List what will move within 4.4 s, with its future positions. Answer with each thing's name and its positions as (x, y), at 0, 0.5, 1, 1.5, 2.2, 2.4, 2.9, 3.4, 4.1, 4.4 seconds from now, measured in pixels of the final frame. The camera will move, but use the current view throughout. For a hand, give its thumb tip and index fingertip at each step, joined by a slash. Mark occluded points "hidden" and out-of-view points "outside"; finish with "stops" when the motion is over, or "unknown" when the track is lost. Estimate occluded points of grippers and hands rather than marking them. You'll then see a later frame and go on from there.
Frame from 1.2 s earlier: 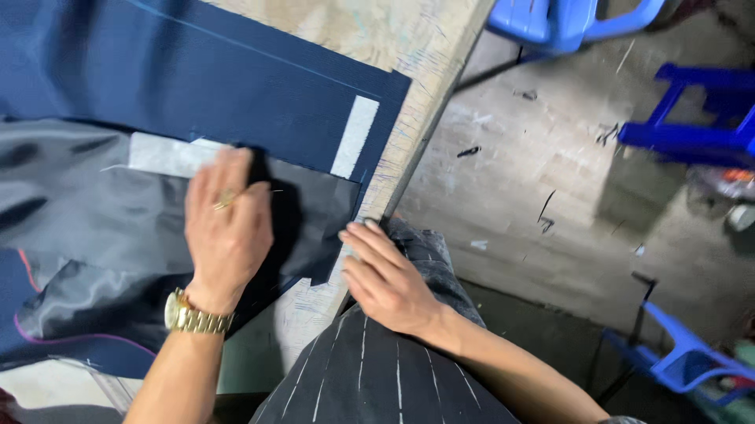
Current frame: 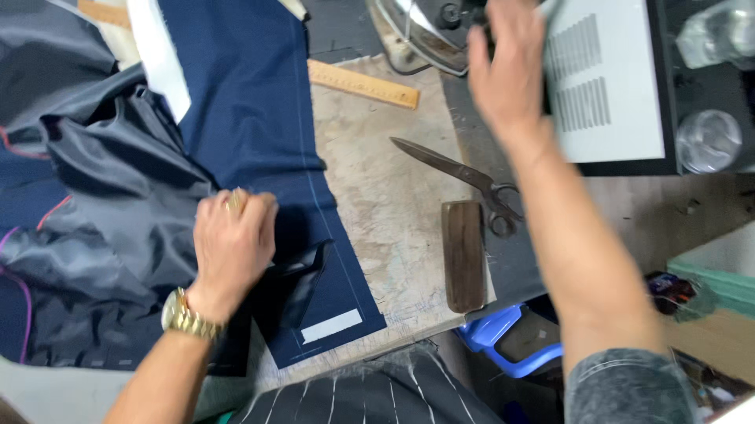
steam iron with black handle and teal hose: (439, 24) (478, 77) (418, 267) (430, 260) stops
navy jacket with grey satin lining: (159, 177) (159, 214) (160, 207) (167, 187) (180, 201) (167, 199) (159, 199) (166, 199) (177, 191) (178, 194)
left hand: (269, 199)/(267, 210) (225, 382)/(230, 374) (102, 392)/(110, 375) (292, 257)/(299, 250) (301, 278)/(311, 271) (299, 283)/(311, 260) (285, 269)/(298, 261) (319, 272)/(324, 247) (311, 261)/(322, 247) (315, 264)/(324, 252)
right hand: (476, 30)/outside (472, 43)/(468, 19) (409, 257)/(413, 238) (365, 356)/(370, 352) (321, 337)/(326, 328) (317, 336)/(322, 325) (286, 313)/(300, 302) (288, 309)/(295, 296) (292, 312)/(294, 299) (293, 319)/(300, 310)

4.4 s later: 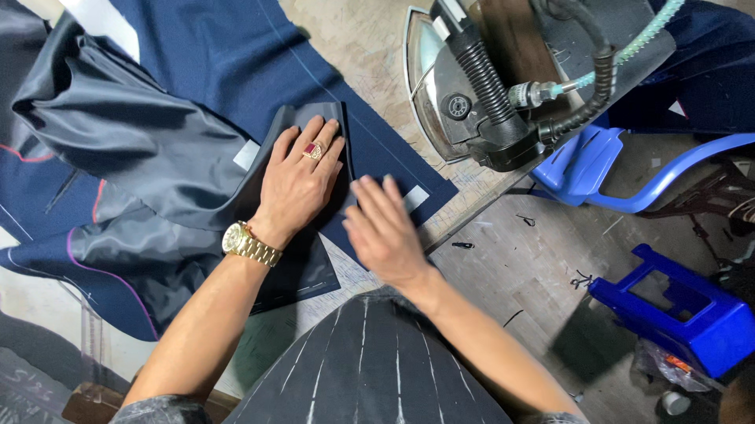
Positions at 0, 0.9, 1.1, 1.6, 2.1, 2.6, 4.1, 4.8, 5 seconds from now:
steam iron with black handle and teal hose: (468, 92) (463, 99) (442, 184) (390, 222) (412, 180) (383, 170) (384, 151) (376, 146) (411, 124)
navy jacket with grey satin lining: (171, 144) (173, 151) stops
left hand: (341, 158)/(343, 139) (338, 186)/(335, 140) (339, 186)/(337, 139) (331, 173)/(334, 137) (331, 177)/(332, 140) (327, 176)/(322, 126) (328, 167)/(325, 135) stops
right hand: (343, 220)/(344, 208) (441, 80)/(447, 94) (427, 174)/(437, 156) (364, 232)/(391, 210) (384, 185)/(412, 173) (354, 164)/(382, 165) (351, 148)/(389, 134) (352, 142)/(385, 116) (370, 121)/(412, 99)

